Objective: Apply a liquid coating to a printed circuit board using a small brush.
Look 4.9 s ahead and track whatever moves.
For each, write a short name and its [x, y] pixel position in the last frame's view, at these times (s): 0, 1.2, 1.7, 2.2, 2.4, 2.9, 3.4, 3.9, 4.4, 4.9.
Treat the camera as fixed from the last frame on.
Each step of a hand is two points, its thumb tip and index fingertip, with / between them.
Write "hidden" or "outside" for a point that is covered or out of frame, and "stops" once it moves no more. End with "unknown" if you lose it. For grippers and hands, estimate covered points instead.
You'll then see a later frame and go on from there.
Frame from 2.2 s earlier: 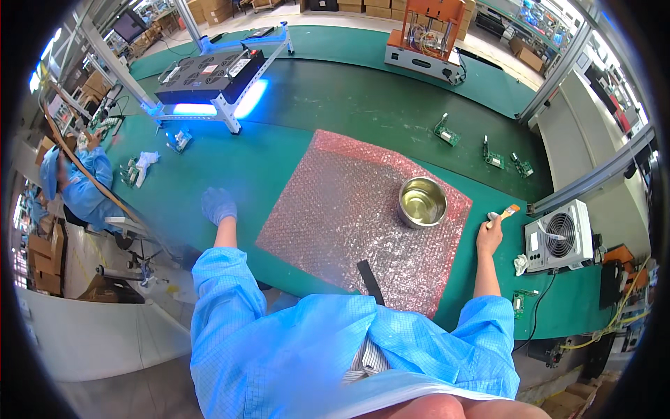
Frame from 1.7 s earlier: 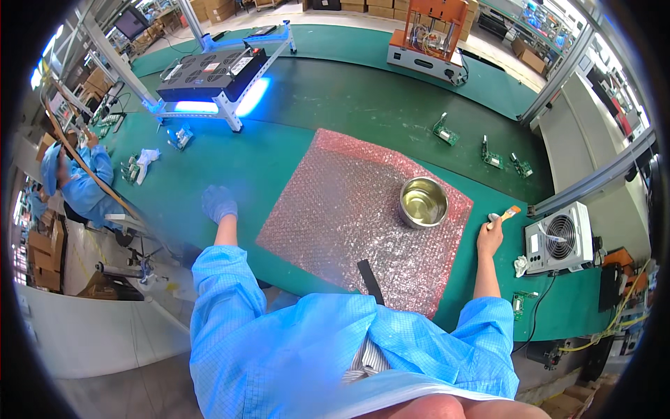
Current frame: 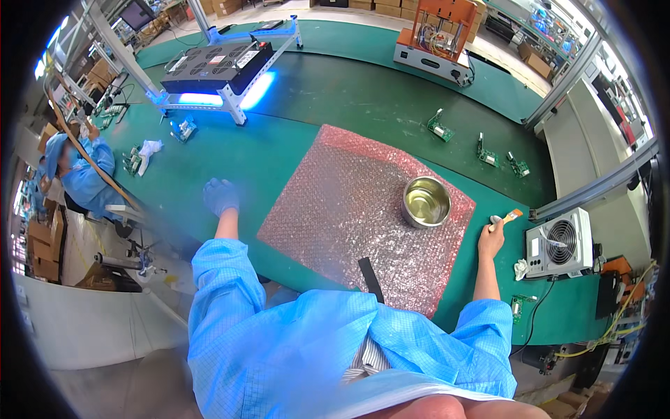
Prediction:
left hand: [222, 180]/[214, 182] [222, 180]/[213, 182] [223, 180]/[212, 180] [222, 180]/[213, 182] [222, 181]/[213, 182] [222, 180]/[212, 182] [222, 180]/[213, 182] [222, 180]/[212, 182] [222, 180]/[212, 182] [244, 154]/[235, 150]

